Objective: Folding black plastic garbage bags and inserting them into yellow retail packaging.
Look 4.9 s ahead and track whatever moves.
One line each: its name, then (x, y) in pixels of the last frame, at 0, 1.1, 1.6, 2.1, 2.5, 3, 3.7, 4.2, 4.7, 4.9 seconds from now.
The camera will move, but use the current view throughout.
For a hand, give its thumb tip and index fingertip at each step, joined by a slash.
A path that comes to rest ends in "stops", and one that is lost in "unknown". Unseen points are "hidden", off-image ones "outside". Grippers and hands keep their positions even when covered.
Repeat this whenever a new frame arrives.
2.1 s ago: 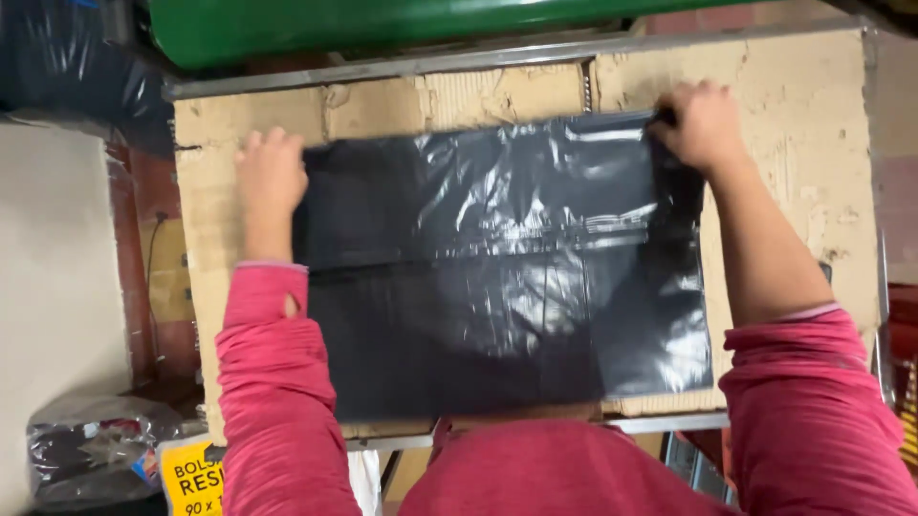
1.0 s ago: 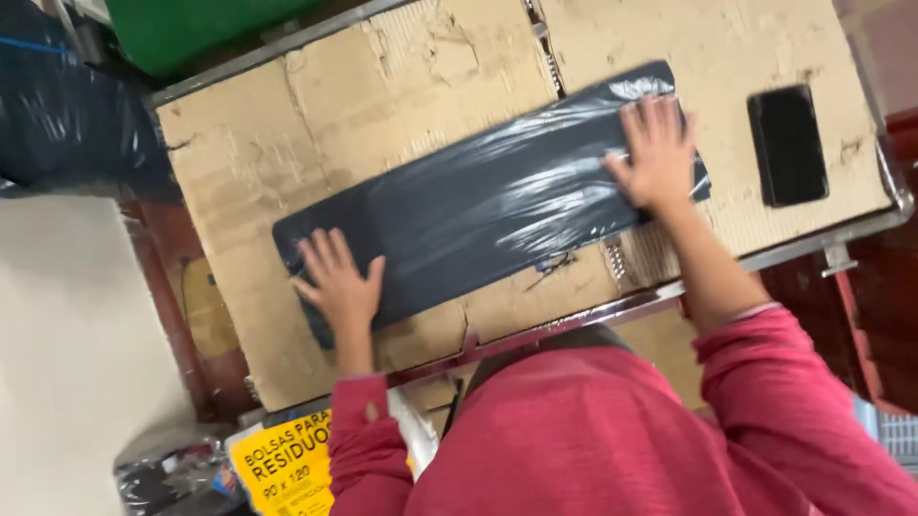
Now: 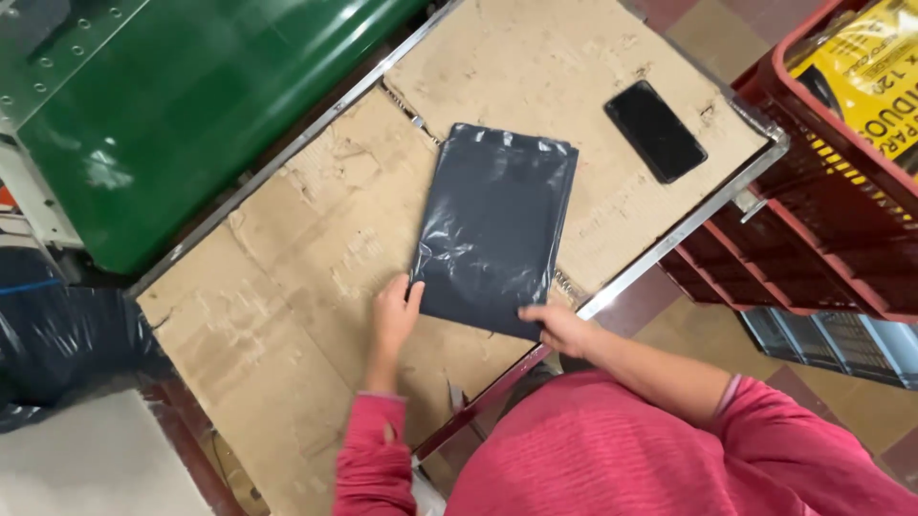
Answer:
bundle of black garbage bags: (495, 229) (504, 212) (501, 211) (499, 211) (519, 277) (526, 285) (521, 292) (478, 267) (429, 340) (429, 339)
yellow retail package: hidden outside outside outside (253, 495) (298, 299) (298, 305) (299, 295) (302, 272) (304, 279)
left hand: (421, 282)/(409, 283) outside (405, 513)/(404, 515) outside (294, 423)/(294, 416) (374, 307)/(372, 305) (374, 323)/(370, 324) (371, 358)/(360, 353) (350, 367)/(335, 358) (356, 382)/(342, 364)
right hand: (521, 309)/(511, 300) (521, 151)/(527, 152) unknown

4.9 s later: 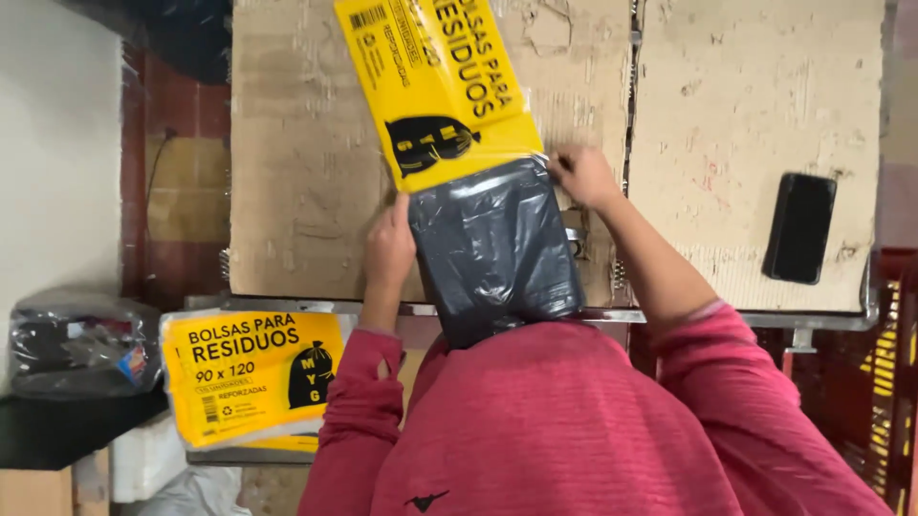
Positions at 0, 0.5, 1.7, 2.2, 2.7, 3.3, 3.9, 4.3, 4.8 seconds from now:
bundle of black garbage bags: (495, 241) (578, 308) hidden hidden hidden hidden hidden hidden hidden
yellow retail package: (435, 79) (550, 196) outside stops
bundle of black garbage bags: hidden hidden hidden outside (455, 124) (527, 73) (508, 90) (512, 94) (506, 82)
left hand: (399, 220)/(401, 194) (496, 318)/(516, 309) outside outside (267, 353)/(254, 316) outside (291, 247)/(283, 255) (486, 206)/(473, 148) (495, 30)/outside
right hand: (551, 167)/(555, 167) (646, 305)/(659, 294) (905, 295)/(906, 303) (678, 254)/(674, 251) (679, 229)/(708, 208) (744, 123)/(733, 127) (700, 261)/(705, 274) (595, 238)/(605, 186) outside

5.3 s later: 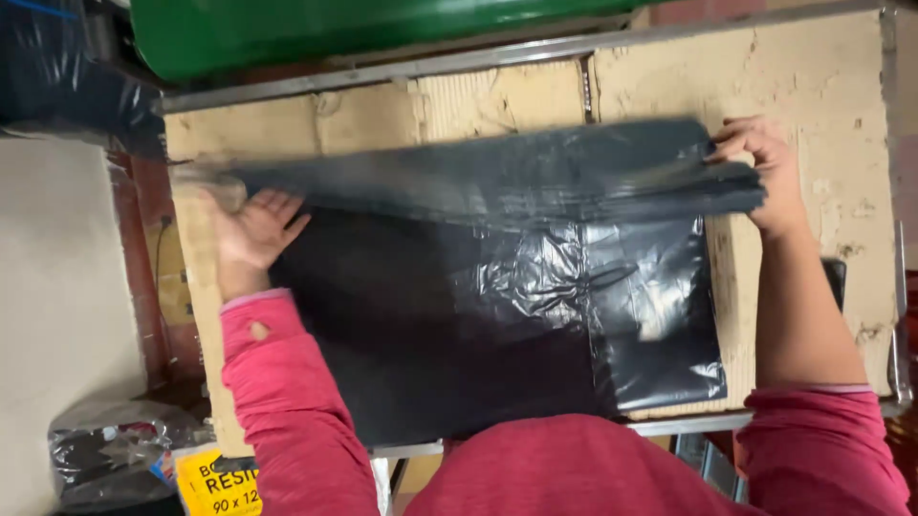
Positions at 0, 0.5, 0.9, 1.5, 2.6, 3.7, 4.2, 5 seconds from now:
bundle of black garbage bags: (495, 280) (487, 303) (503, 341) (510, 343) (632, 364) hidden hidden (621, 409)
yellow retail package: (218, 484) (218, 484) (218, 484) (218, 484) (218, 484) (218, 484) (265, 493) (242, 373)
left hand: (205, 187)/(285, 175) (283, 224)/(267, 208) (270, 413)/(269, 409) (447, 365)/(424, 329) (470, 370)/(474, 378) outside (343, 471)/(336, 467) (361, 372)/(364, 364)
right hand: (707, 163)/(714, 158) (650, 151)/(654, 131) (737, 334)/(741, 336) (529, 353)/(544, 306) (619, 448)/(591, 434) unknown

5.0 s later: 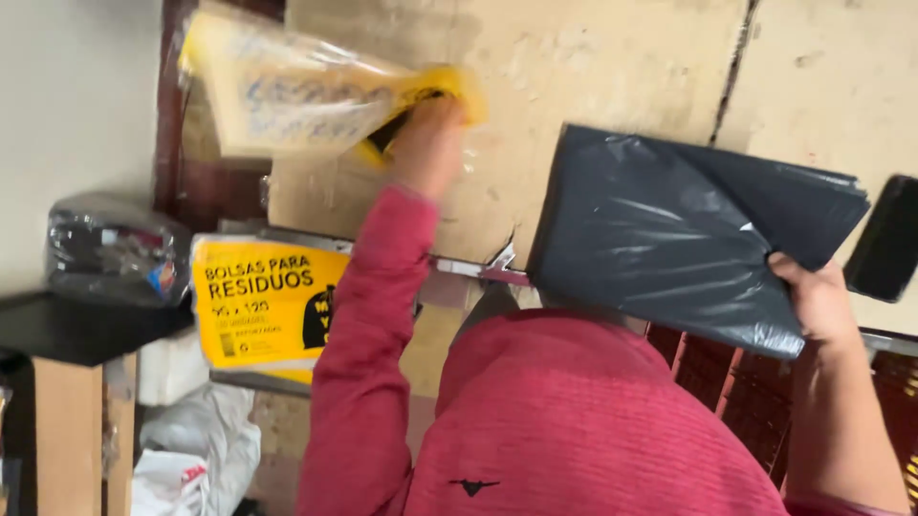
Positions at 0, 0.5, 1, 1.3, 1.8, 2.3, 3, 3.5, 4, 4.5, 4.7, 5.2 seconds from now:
bundle of black garbage bags: (688, 236) (668, 262) (633, 245) (647, 212) (538, 195) (542, 208) hidden hidden hidden hidden hidden hidden
yellow retail package: (330, 93) (481, 38) (467, 31) (457, 28) (456, 19) (511, 35) (679, 248) outside hidden hidden hidden hidden
left hand: (452, 125)/(456, 120) (513, 163)/(512, 134) (523, 129)/(516, 111) (497, 137)/(490, 108) (427, 142)/(423, 134) (449, 193)/(460, 163) (648, 382)/(653, 378) (634, 169)/(645, 154) (624, 2)/(598, 40) outside outside outside
right hand: (774, 262)/(773, 246) (756, 282)/(754, 262) (716, 261)/(710, 247) (730, 233)/(730, 217) (640, 201)/(632, 212) (624, 152)/(629, 148) (877, 371)/(911, 358) outside (775, 215)/(786, 218) (713, 146)/(722, 150) stops

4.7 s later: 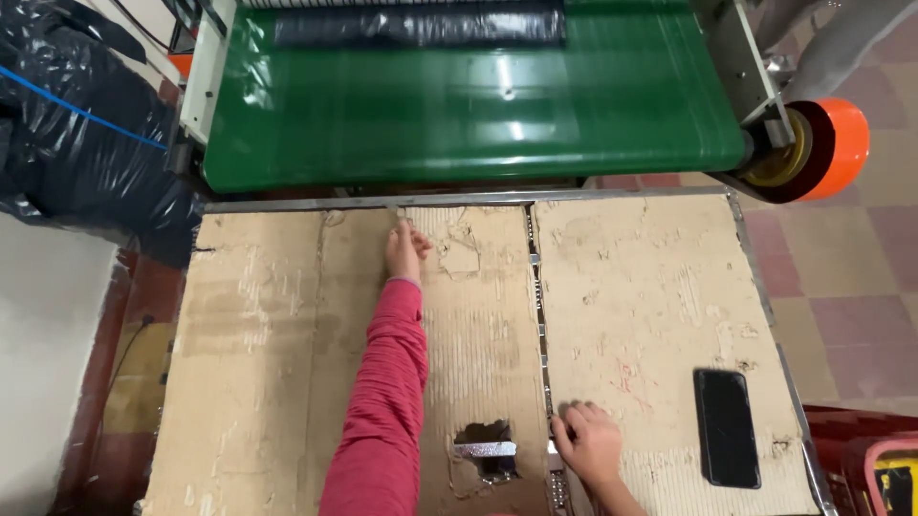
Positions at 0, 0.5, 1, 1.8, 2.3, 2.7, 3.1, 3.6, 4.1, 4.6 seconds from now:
bundle of black garbage bags: (419, 26) (428, 129) (365, 370) (428, 299) (429, 354) (442, 308) (447, 304) (455, 333) (473, 326) (463, 295)
left hand: (401, 219)/(412, 229) (345, 229)/(372, 216) (221, 413)/(229, 383) (249, 416)/(223, 430) (284, 509)/(263, 504) (362, 377)/(329, 345) (436, 283)/(427, 259) (228, 278)/(288, 276) (431, 260)/(386, 220) (491, 240)/(490, 231)
right hand: (555, 416)/(567, 422) (559, 415)/(565, 416) (606, 418)/(621, 404) (633, 381)/(626, 382) (627, 480)/(636, 463) (598, 343)/(619, 306) (553, 194)/(583, 172) (601, 270)/(600, 264) (586, 202)/(589, 190) (547, 287)/(543, 281)

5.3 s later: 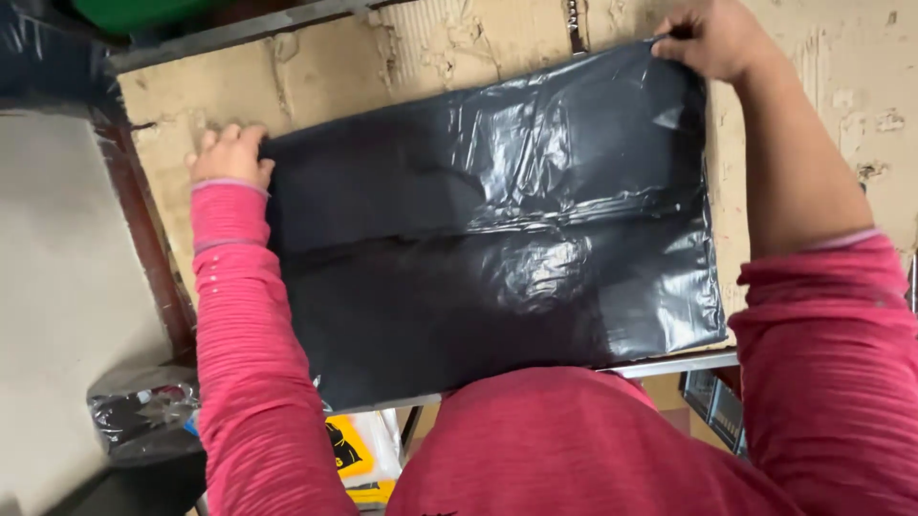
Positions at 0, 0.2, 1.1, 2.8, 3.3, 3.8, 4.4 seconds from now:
bundle of black garbage bags: (495, 229) (497, 216) (501, 285) (505, 492) (582, 329) (620, 248) (629, 338)
yellow retail package: (344, 447) (344, 447) (344, 447) (344, 447) (279, 430) (261, 449) (314, 206)
left hand: (266, 163)/(261, 134) (247, 167)/(233, 153) (453, 322)/(410, 271) (495, 484)/(480, 477) (351, 411)/(339, 413) (262, 470)/(261, 465) (419, 290)/(408, 273)
right hand: (656, 54)/(662, 38) (721, 19)/(733, 8) (591, 266)/(628, 212) unknown

